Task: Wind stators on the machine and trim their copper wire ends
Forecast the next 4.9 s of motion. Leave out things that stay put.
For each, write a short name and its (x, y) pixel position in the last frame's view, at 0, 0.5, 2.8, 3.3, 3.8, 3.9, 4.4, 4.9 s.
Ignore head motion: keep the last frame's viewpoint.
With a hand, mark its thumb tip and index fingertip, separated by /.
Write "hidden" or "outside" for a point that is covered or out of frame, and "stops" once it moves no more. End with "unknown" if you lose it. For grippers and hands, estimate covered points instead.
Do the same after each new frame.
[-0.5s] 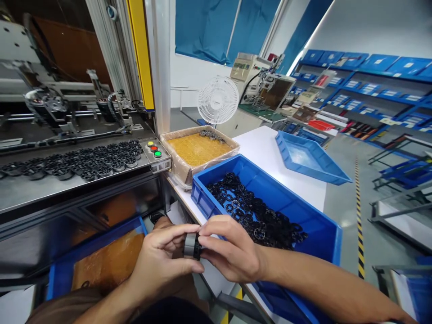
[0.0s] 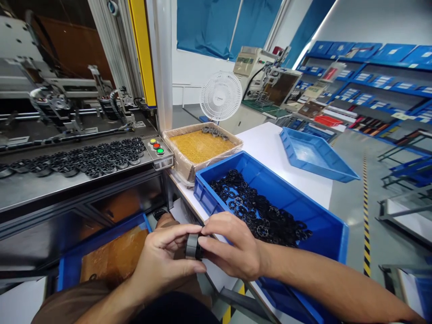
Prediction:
gray metal stator core: hidden hidden hidden hidden (203, 160) (177, 183) (189, 245) (204, 244)
left hand: (206, 274)/(204, 229) (208, 273)/(204, 230) (202, 122)/(199, 118) (214, 132)/(212, 129) (206, 162)/(209, 154) (185, 194)/(187, 178) (200, 273)/(200, 227) (217, 267)/(214, 227)
right hand: (208, 258)/(202, 243) (204, 262)/(202, 237) (240, 214)/(231, 214) unknown

